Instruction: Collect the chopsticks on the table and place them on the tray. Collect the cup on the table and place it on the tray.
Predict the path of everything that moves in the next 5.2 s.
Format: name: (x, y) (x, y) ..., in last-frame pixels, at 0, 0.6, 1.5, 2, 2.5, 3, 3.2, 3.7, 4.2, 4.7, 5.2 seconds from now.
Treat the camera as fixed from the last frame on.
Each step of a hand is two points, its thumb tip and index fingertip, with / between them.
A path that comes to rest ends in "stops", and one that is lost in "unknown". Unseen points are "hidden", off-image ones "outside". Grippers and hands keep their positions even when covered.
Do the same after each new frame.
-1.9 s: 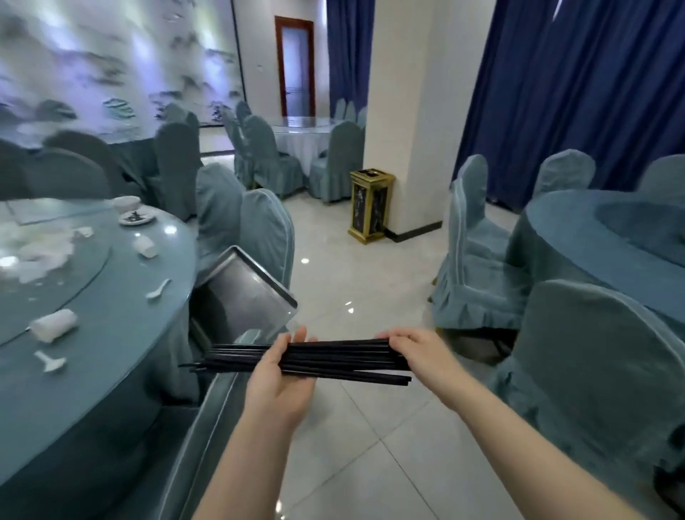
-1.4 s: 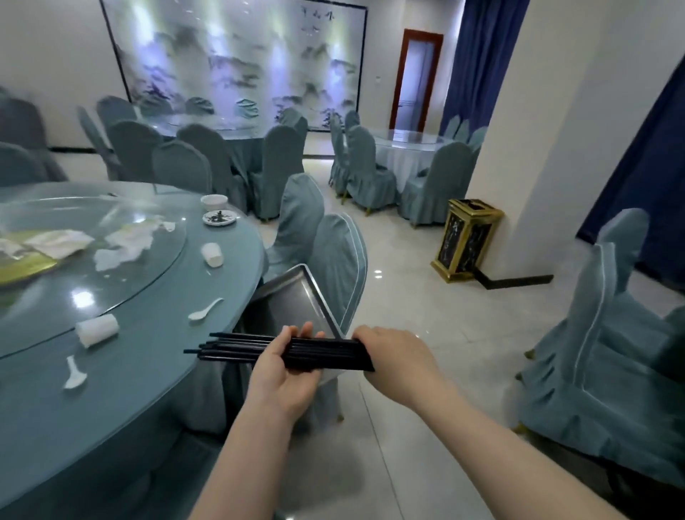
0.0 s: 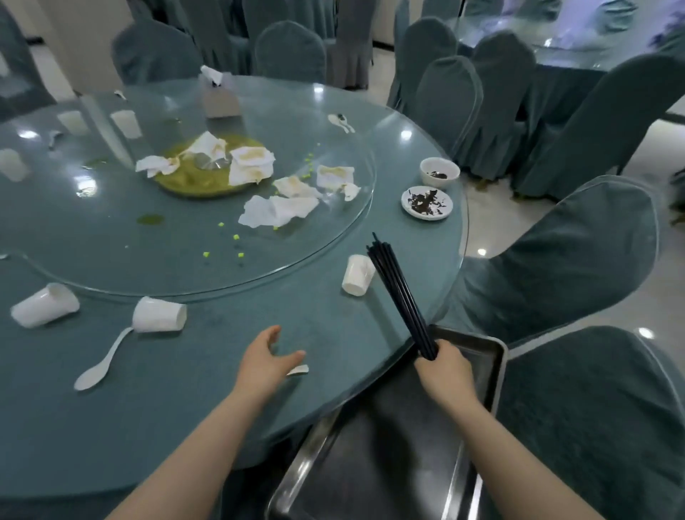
bundle of black chopsticks: (402, 298) (407, 243) (407, 252) (407, 252) (407, 252) hidden hidden hidden hidden hidden hidden
small white cup: (359, 274) (359, 274) (357, 277) (189, 412) outside outside outside outside hidden hidden hidden
small white cup: (159, 315) (159, 315) (159, 315) (159, 315) (159, 315) (153, 316) (158, 315) (77, 395) hidden hidden hidden
left hand: (303, 355)/(278, 329) (324, 333)/(288, 305) (291, 330)/(279, 315) (196, 461)/(167, 406) outside outside outside outside unknown
right hand: (423, 360)/(420, 353) (423, 278)/(429, 276) (351, 284)/(365, 273) (214, 418)/(201, 418) outside/(17, 500) (131, 334)/(136, 310) (140, 332)/(141, 298) (43, 441)/(46, 374) unknown

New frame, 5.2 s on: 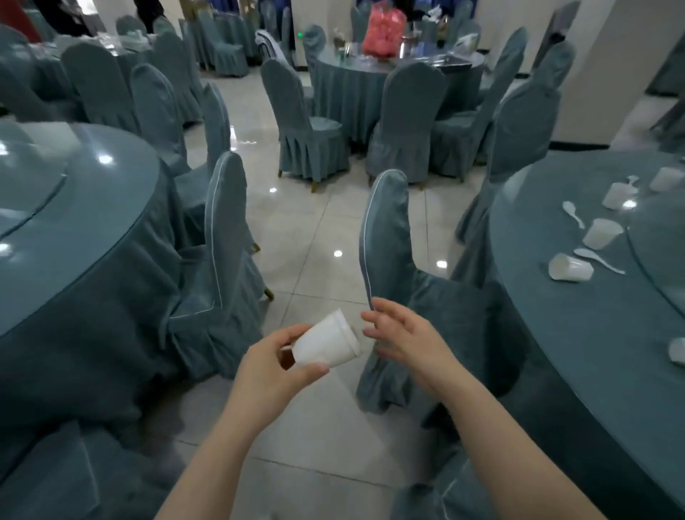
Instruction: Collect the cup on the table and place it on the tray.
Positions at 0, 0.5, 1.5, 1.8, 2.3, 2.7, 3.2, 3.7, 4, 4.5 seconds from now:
small white cup: (322, 342) (365, 208) (524, 207) (525, 214) (508, 212) (504, 213) (509, 198) (494, 189) (475, 179) (378, 127)
small white cup: (345, 332) (388, 212) (530, 216) (530, 223) (513, 221) (509, 220) (515, 204) (497, 196) (479, 185) (386, 129)
small white cup: (678, 351) (678, 351) outside (643, 316) (551, 270) (581, 267) (607, 241) (610, 229) (589, 206) (480, 152)
small white cup: (570, 268) (570, 268) (570, 268) (570, 268) (570, 268) (567, 265) (591, 240) (598, 230) (576, 206) (468, 154)
small white cup: (601, 233) (601, 233) (601, 233) (601, 233) (601, 233) (601, 233) (601, 233) (601, 233) (564, 215) (456, 166)
left hand: (327, 370)/(317, 329) (361, 223)/(360, 199) (517, 216)/(521, 201) (520, 221)/(522, 208) (503, 219)/(505, 207) (500, 217)/(500, 207) (505, 203)/(504, 193) (491, 195)/(487, 184) (472, 185)/(469, 174) (377, 132)/(375, 125)
right hand: (371, 318)/(370, 299) (460, 264)/(456, 259) outside (633, 306)/(667, 312) (555, 275)/(564, 254) (565, 265)/(597, 251) (588, 236)/(620, 226) (603, 230)/(622, 219) (572, 206)/(596, 197) (463, 150)/(481, 142)

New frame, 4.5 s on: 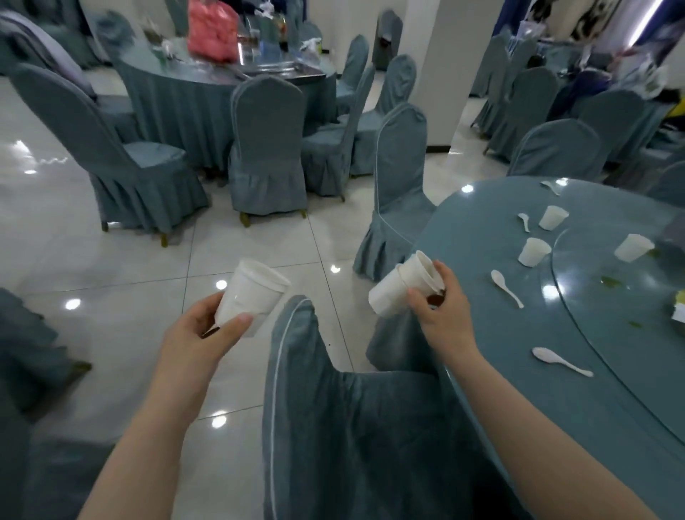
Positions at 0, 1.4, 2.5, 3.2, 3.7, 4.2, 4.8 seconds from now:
small white cup: (249, 298) (193, 180) (421, 138) (503, 150) (524, 162) (544, 174) (545, 175)
small white cup: (423, 274) (196, 140) (436, 116) (522, 134) (545, 145) (569, 157) (570, 159)
small white cup: (533, 252) (533, 252) (533, 252) (535, 241) (561, 208) (620, 210) (629, 240)
small white cup: (552, 218) (552, 218) (552, 218) (552, 218) (552, 218) (613, 210) (619, 242)
small white cup: (634, 248) (634, 248) (634, 248) (634, 248) (634, 248) (634, 248) (609, 245)
left hand: (250, 316)/(239, 291) (194, 191)/(194, 172) (415, 144)/(424, 132) (496, 151)/(509, 147) (517, 164)/(528, 160) (537, 176)/(549, 170) (540, 177)/(550, 172)
right hand: (406, 288)/(425, 263) (222, 183)/(223, 163) (471, 200)/(475, 197) (522, 235)/(547, 240) (549, 203)/(575, 205) (604, 204)/(637, 206) (608, 234)/(644, 238)

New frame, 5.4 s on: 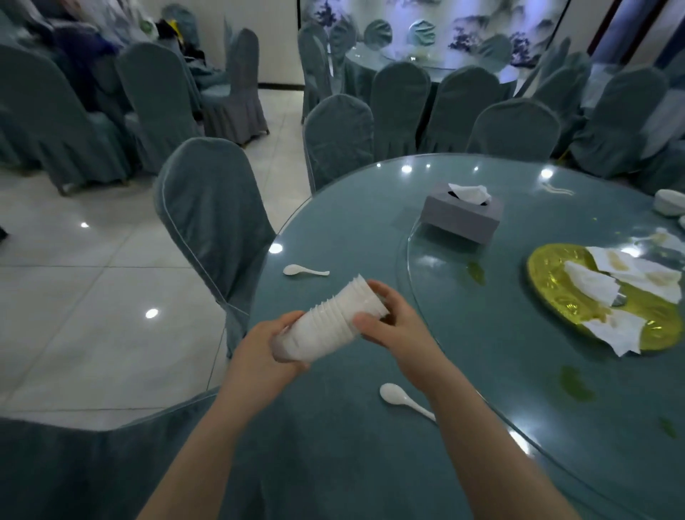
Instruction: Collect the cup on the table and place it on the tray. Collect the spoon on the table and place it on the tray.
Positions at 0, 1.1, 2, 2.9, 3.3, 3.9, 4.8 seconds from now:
small white cup: (299, 340) outside (96, 289) (236, 335) (202, 382) (221, 518) outside
small white cup: (367, 298) outside (122, 233) (249, 271) (200, 307) (219, 427) (534, 509)
white soup spoon: (304, 270) (304, 270) (292, 283) (394, 399) (414, 443) outside outside
white soup spoon: (405, 400) (405, 400) hidden (392, 402) (410, 445) outside hidden
left hand: (308, 365)/(318, 317) outside (93, 293)/(88, 279) (241, 350)/(242, 310) (203, 398)/(220, 351) outside/(235, 484) outside
right hand: (352, 315)/(361, 284) (183, 380)/(178, 375) (293, 288)/(296, 277) (402, 418)/(401, 393) (418, 470)/(408, 446) outside outside

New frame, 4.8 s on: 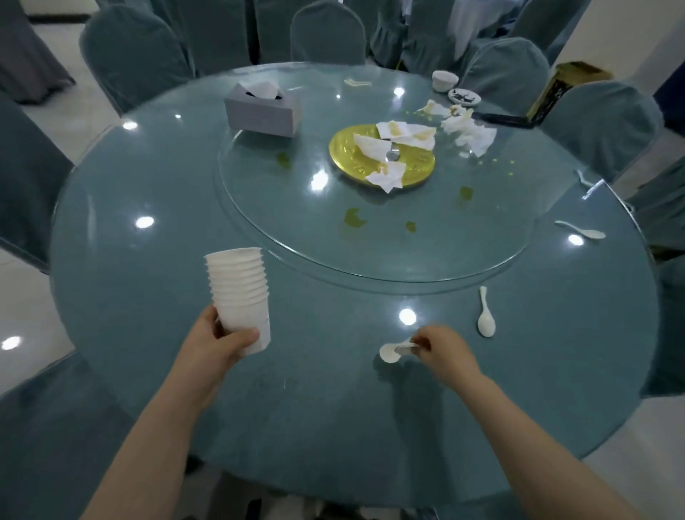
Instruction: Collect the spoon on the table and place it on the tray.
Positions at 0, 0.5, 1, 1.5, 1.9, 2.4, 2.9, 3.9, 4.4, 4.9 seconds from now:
small white cup: (244, 325) (298, 305) (343, 280) (350, 279) (336, 272) (332, 246) (453, 381) hidden outside outside
small white cup: (233, 255) (292, 242) (345, 222) (351, 222) (334, 212) (345, 174) (519, 297) hidden outside outside
white soup spoon: (406, 347) (402, 355) (476, 308) (489, 316) (466, 318) (507, 316) outside hidden hidden hidden
white soup spoon: (392, 352) (400, 359) (473, 311) hidden hidden hidden hidden hidden hidden hidden
white soup spoon: (485, 315) (485, 315) (485, 315) (485, 315) (456, 327) (494, 311) hidden hidden hidden hidden
left hand: (259, 333)/(247, 300) (309, 315)/(297, 283) (352, 289)/(343, 262) (353, 290)/(354, 262) (341, 282)/(340, 253) (341, 260)/(341, 225) (458, 415)/(480, 362) unknown
right hand: (415, 348)/(413, 345) (407, 348)/(399, 346) (464, 313)/(470, 316) (506, 330)/(483, 310) (477, 328)/(474, 326) (506, 333)/(501, 329) outside unknown

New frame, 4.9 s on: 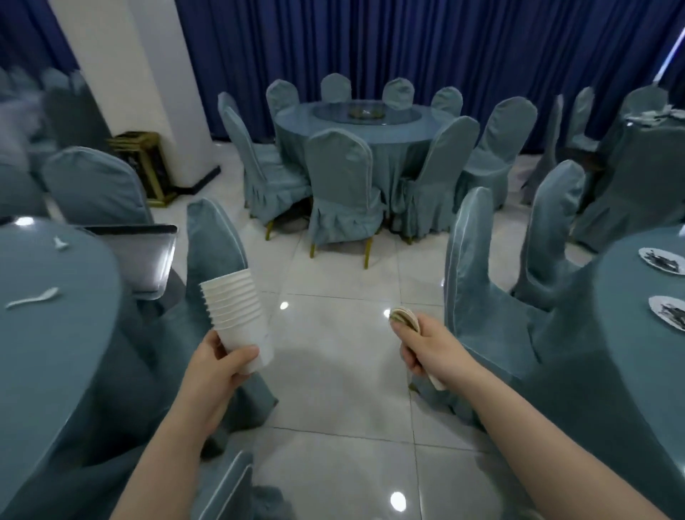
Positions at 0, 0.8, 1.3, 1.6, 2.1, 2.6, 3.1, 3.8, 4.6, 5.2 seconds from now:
small white cup: (245, 342) (162, 250) (176, 188) (166, 187) (114, 196) (94, 214) (100, 220) (122, 222) (115, 195) (100, 139)
small white cup: (226, 281) (122, 220) (146, 163) (131, 168) (70, 182) (53, 211) (61, 225) (89, 228) (73, 187) (64, 122)
white soup spoon: (406, 319) (243, 194) (229, 149) (196, 148) (122, 180) (63, 236) (56, 260) (49, 297) (52, 207) (82, 121)
white soup spoon: (60, 243) (60, 243) (60, 243) (60, 243) (60, 243) (60, 243) (60, 259) (53, 295) hidden hidden
white soup spoon: (34, 298) (34, 298) (34, 298) (34, 298) (34, 298) (34, 298) (34, 298) (55, 298) (55, 209) (83, 123)
left hand: (256, 349)/(244, 321) (172, 250)/(153, 242) (183, 189)/(168, 180) (172, 189)/(156, 181) (123, 192)/(96, 196) (103, 212)/(76, 215) (105, 222)/(86, 220) (121, 222)/(111, 225) (119, 193)/(99, 196) (105, 139)/(85, 135)
right hand: (393, 321)/(400, 336) (244, 199)/(243, 200) (228, 151)/(230, 150) (194, 152)/(195, 148) (124, 182)/(122, 175) (66, 234)/(62, 235) (50, 257)/(47, 260) (34, 294)/(33, 300) (58, 208)/(54, 207) (86, 126)/(84, 121)

